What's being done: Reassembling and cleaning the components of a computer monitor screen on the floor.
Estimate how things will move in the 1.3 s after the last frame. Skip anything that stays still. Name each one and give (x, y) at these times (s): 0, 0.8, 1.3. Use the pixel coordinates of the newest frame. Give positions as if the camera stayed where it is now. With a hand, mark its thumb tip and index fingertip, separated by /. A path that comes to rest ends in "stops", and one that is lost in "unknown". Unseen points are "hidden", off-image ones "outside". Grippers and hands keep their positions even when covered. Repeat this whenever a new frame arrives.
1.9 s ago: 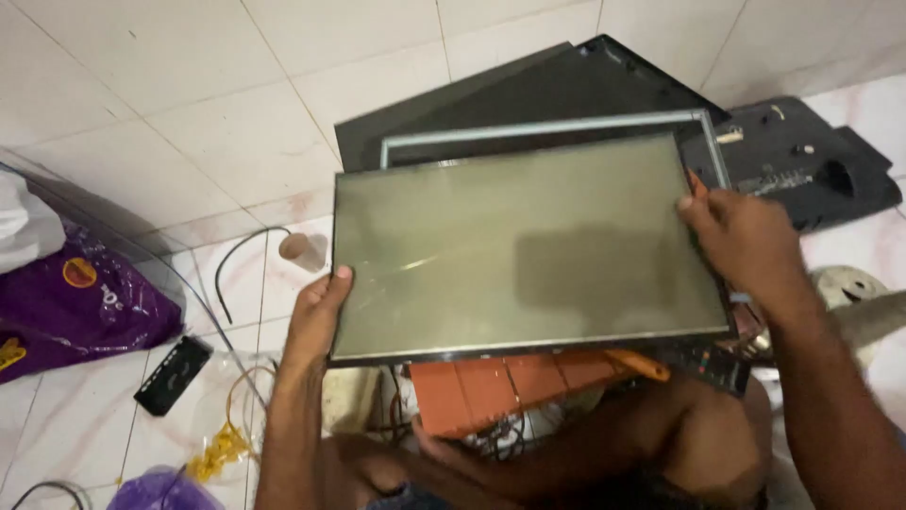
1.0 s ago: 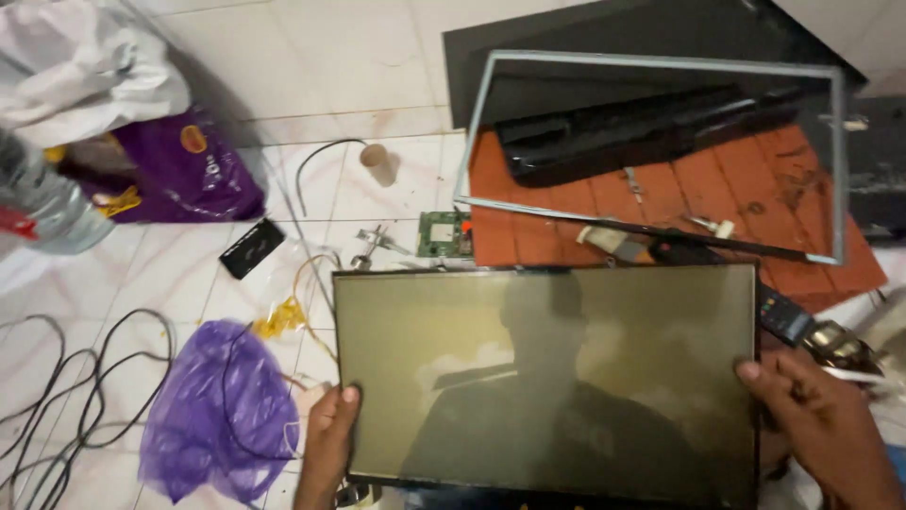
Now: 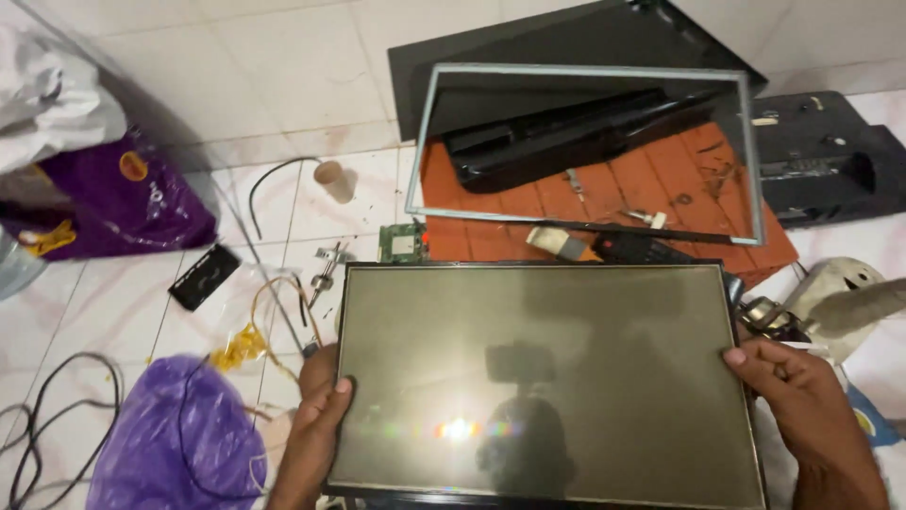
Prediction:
LCD screen panel: (538, 380) (547, 361) (550, 360)
silver metal bezel frame: (586, 149) (588, 138) (602, 161)
left hand: (342, 388)/(367, 391) (359, 353)/(371, 349) (362, 345)/(372, 352)
right hand: (735, 359)/(724, 371) (763, 180)/(771, 188) (795, 179)/(771, 178)

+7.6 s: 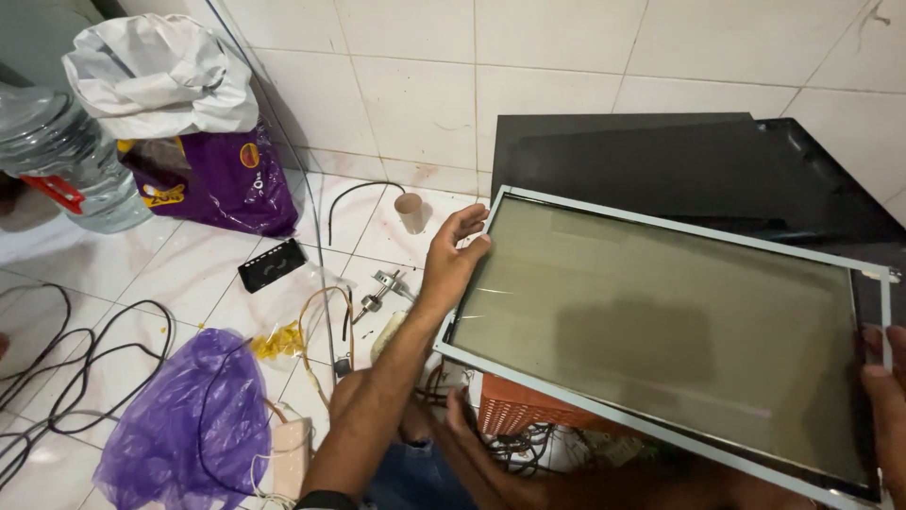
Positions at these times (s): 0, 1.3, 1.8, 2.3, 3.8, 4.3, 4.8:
LCD screen panel: (665, 329) (607, 318) (645, 322) (681, 358) (677, 358) (654, 344) (677, 331)
silver metal bezel frame: (668, 331) (607, 318) (645, 322) (681, 358) (677, 358) (654, 344) (677, 331)
left hand: (485, 245)/(484, 209) (504, 259)/(495, 220) (504, 257)/(494, 220) (517, 217)/(513, 228) (501, 205)/(502, 224) (447, 319)/(454, 367) (465, 361)/(473, 382)

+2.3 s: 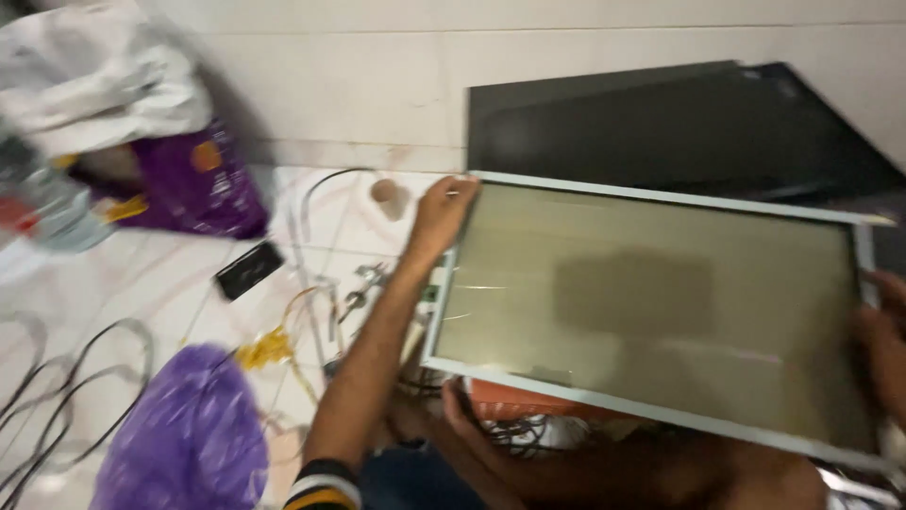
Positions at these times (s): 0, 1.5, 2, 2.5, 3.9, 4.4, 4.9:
LCD screen panel: (654, 309) (649, 310) (624, 300) (645, 284) (644, 295) (641, 288) (651, 293)
silver metal bezel frame: (654, 309) (649, 310) (624, 300) (645, 284) (644, 295) (641, 288) (651, 293)
left hand: (473, 184)/(472, 196) (453, 174)/(457, 195) (410, 302)/(426, 350) (435, 343)/(447, 363) (436, 341)/(452, 361) (433, 340)/(452, 349) (446, 202)/(463, 234)

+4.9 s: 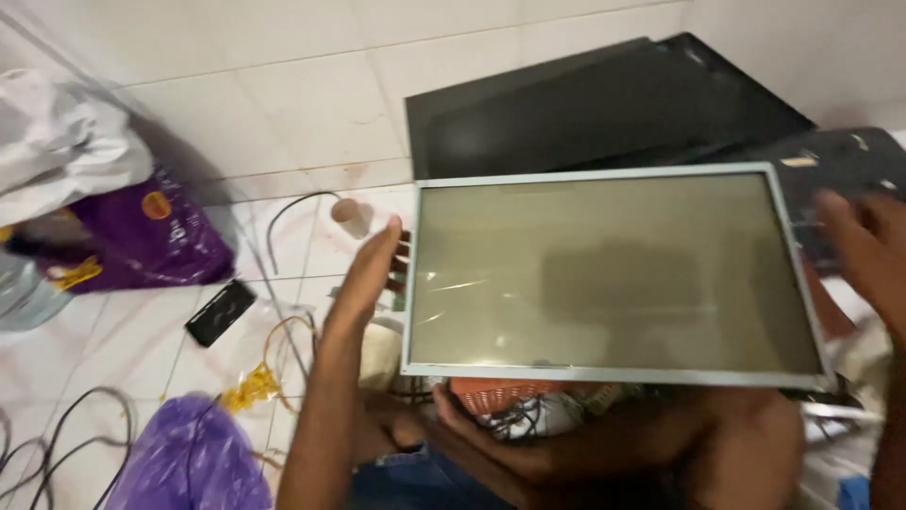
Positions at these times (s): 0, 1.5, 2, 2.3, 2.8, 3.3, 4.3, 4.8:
LCD screen panel: (606, 276) (602, 310) (583, 298) (573, 292) (590, 331) (563, 339) (589, 286) (613, 206)
silver metal bezel frame: (606, 276) (602, 310) (583, 298) (573, 292) (589, 359) (589, 335) (589, 286) (613, 206)
left hand: (392, 223)/(416, 250) (382, 244)/(409, 246) (354, 245)/(388, 263) (268, 296)/(330, 291) (274, 355)/(373, 334) (288, 347)/(375, 336) (286, 270)/(375, 284) (344, 236)/(377, 204)

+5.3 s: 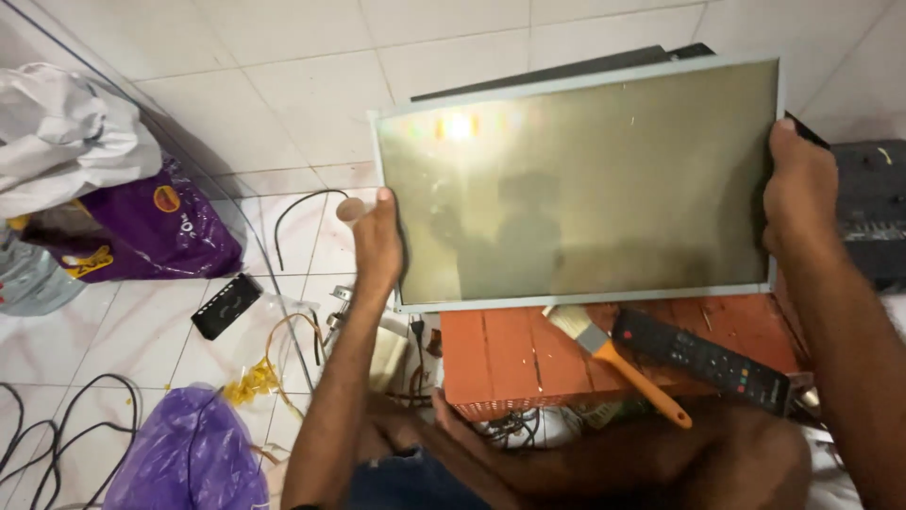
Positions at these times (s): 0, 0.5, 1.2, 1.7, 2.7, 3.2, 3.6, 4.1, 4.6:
LCD screen panel: (583, 191) (574, 204) (568, 209) (559, 207) (580, 217) (565, 218) (571, 226) (580, 254) (581, 260)
silver metal bezel frame: (583, 191) (574, 204) (568, 209) (559, 207) (580, 217) (565, 218) (571, 226) (580, 254) (581, 260)
orange-handled paintbrush: (613, 360) (613, 360) (607, 361) (638, 347) outside (803, 307) (892, 337) (866, 358) (821, 283)
black remote control: (701, 361) (701, 361) (665, 347) (694, 321) outside (583, 469) stops
left hand: (383, 193)/(405, 231) (382, 197)/(408, 229) (386, 200)/(409, 224) (385, 196)/(404, 221) (390, 205)/(409, 223) (390, 205)/(404, 219) (389, 214)/(410, 232) (390, 239)/(411, 255) (386, 244)/(412, 268)
right hand: (789, 127)/(767, 147) (755, 143)/(773, 178) (637, 424)/(645, 366) (679, 375)/(693, 318) outside/(560, 509) (786, 317)/(792, 276) (808, 302)/(798, 285) (828, 321)/(810, 300) (834, 292)/(832, 295)

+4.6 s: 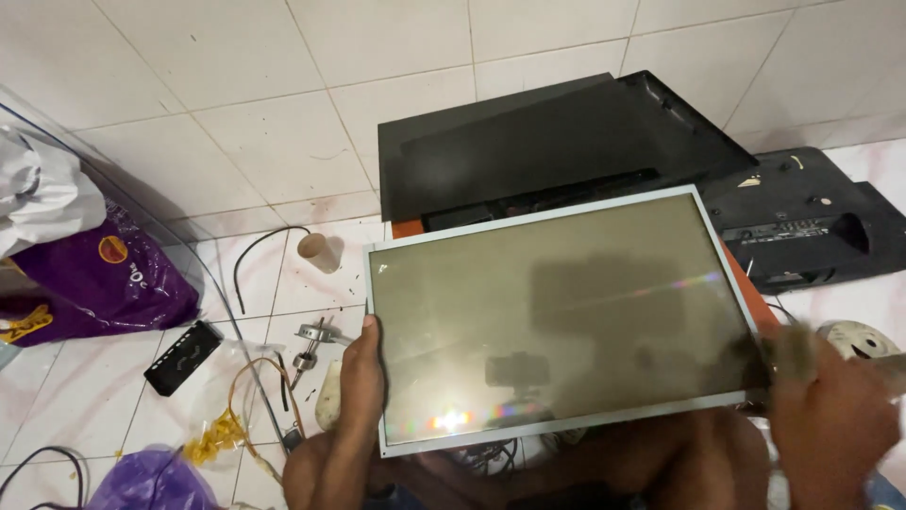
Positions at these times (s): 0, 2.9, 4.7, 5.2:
LCD screen panel: (563, 323) (534, 319) stops
silver metal bezel frame: (563, 323) (534, 318) stops
orange-handled paintbrush: (793, 361) (843, 306) hidden hidden
dark polarizer film sheet: (507, 144) (582, 335) (569, 333) (565, 335)
left hand: (366, 321)/(394, 338) (378, 361)/(386, 343) (367, 357)/(373, 345) (363, 352)/(372, 345)
right hand: (797, 348)/(794, 348) (809, 346)/(792, 321) unknown

